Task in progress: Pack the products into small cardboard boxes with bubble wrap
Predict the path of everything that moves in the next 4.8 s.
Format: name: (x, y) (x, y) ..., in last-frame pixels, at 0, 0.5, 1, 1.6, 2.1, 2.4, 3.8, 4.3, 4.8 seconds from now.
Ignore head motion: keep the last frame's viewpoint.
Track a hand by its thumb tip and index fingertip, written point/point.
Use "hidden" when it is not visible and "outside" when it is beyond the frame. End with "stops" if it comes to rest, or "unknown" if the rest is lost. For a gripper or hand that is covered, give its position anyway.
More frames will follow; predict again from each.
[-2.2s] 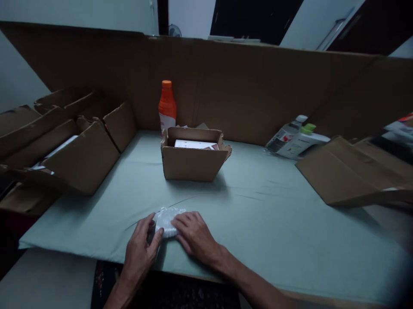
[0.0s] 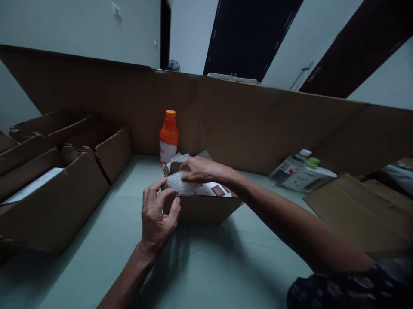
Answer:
bubble wrap sheet: (183, 183) (178, 185) (172, 182) (174, 182) (174, 182) (174, 182) hidden hidden hidden
small cardboard box with white carton: (201, 199) (197, 198) (198, 196) (198, 197) (233, 201) (218, 239) outside outside outside
left hand: (175, 196)/(176, 191) (170, 195)/(172, 190) (170, 195)/(173, 190) (162, 209)/(150, 190) (199, 212)/(192, 193) (177, 253)/(168, 227) unknown
right hand: (186, 176)/(185, 179) (162, 179)/(170, 179) (166, 181)/(168, 181) (252, 208)/(251, 195) (250, 220)/(248, 209) (251, 272)/(249, 244) outside unknown

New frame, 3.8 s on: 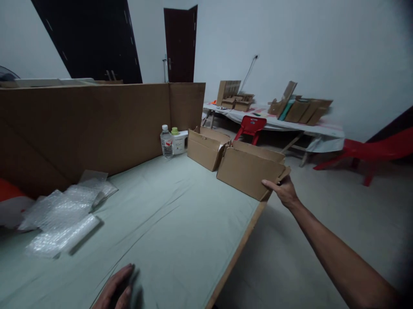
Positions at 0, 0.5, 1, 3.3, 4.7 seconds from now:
small cardboard box with white carton: (252, 170) (221, 175) stops
small cardboard box with white carton: hidden hidden hidden outside (15, 270)
bubble wrap sheet: (65, 237) (65, 237) (65, 237) (118, 231) (147, 261)

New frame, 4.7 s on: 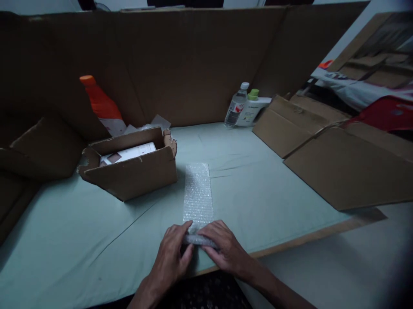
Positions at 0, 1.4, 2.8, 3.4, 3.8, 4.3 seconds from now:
small cardboard box with white carton: (132, 165) (132, 165) (132, 165) (136, 161) (133, 170) (130, 195)
bubble wrap sheet: (198, 206) (195, 208) (182, 223) (184, 218) (188, 217) (215, 181)
left hand: (188, 243)/(192, 222) (185, 233)/(193, 223) (176, 226)/(167, 203) (124, 173)/(116, 149) (115, 187)/(125, 180) (104, 238)/(113, 231)
right hand: (205, 240)/(197, 233) (203, 226)/(197, 221) (192, 226)/(188, 207) (190, 220)/(187, 221) (196, 219)/(192, 219) (219, 187)/(210, 176)

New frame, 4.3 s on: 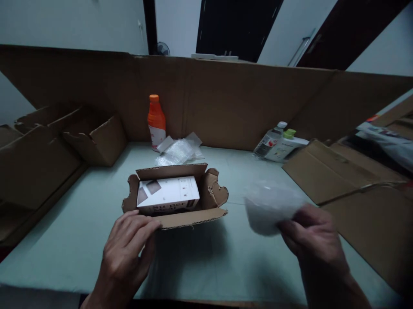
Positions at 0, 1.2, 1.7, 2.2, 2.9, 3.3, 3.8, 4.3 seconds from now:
small cardboard box with white carton: (174, 199) (173, 201) (172, 203) (173, 202) (175, 201) (173, 197) (172, 187) (178, 210)
bubble wrap sheet: (271, 209) (166, 209) (167, 209) (162, 212) (167, 206) stops
left hand: (151, 231)/(162, 226) (151, 235)/(163, 231) (151, 235)/(163, 231) (149, 238)/(163, 233) (147, 237)/(158, 229) (131, 233)/(110, 214) (156, 206)/(148, 193) (150, 229)/(146, 216)
right hand: (271, 216)/(260, 203) (184, 207)/(186, 210) (185, 206)/(182, 207) (169, 212)/(168, 211) (179, 203)/(174, 196) (240, 189)/(238, 180) (204, 206)/(201, 193) (214, 242)/(213, 217)

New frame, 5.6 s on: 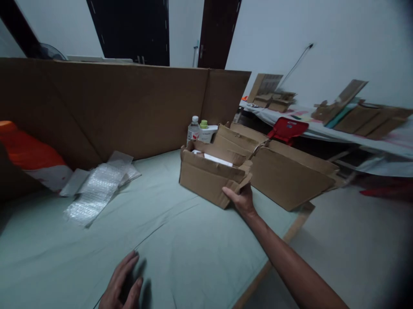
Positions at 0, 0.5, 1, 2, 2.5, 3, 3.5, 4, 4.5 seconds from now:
small cardboard box with white carton: (212, 176) (220, 151) (215, 148) stops
small cardboard box with red packets: outside outside outside outside outside (26, 285) (19, 284) (7, 290) (43, 224)
bubble wrap sheet: (97, 193) (97, 193) (97, 193) (97, 193) (97, 193) (98, 181) (108, 184) (144, 225) (147, 228)
right hand: (222, 186)/(234, 171) (220, 168)/(233, 160) (158, 227)/(152, 216) (92, 265)/(79, 254) (94, 252)/(79, 251) (97, 217)/(90, 216) (123, 202)/(114, 204) (145, 243)/(136, 236) (109, 217)/(99, 201)

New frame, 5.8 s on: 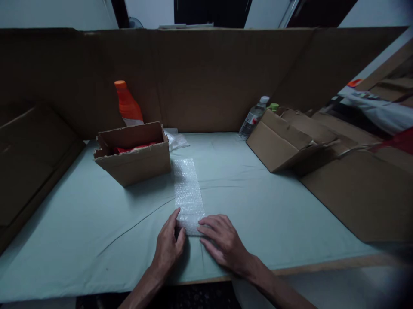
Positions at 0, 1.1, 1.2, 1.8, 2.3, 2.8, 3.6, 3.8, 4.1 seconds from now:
bubble wrap sheet: (188, 197) (190, 207) (189, 207) (191, 209) (189, 210) (190, 212) (192, 216) (191, 215) (189, 214)
left hand: (181, 227)/(179, 209) (176, 237)/(182, 222) (176, 234)/(181, 219) (180, 238)/(190, 226) (183, 238)/(187, 221) (184, 228)/(185, 214) (180, 223)/(185, 213) (180, 219)/(180, 206) (175, 229)/(168, 211)
right hand: (203, 235)/(195, 227) (199, 230)/(194, 229) (201, 231)/(195, 225) (201, 234)/(195, 226) (200, 230)/(193, 224) (201, 229)/(193, 221) (196, 227)/(192, 214) (194, 225)/(190, 213) (197, 219)/(195, 215)

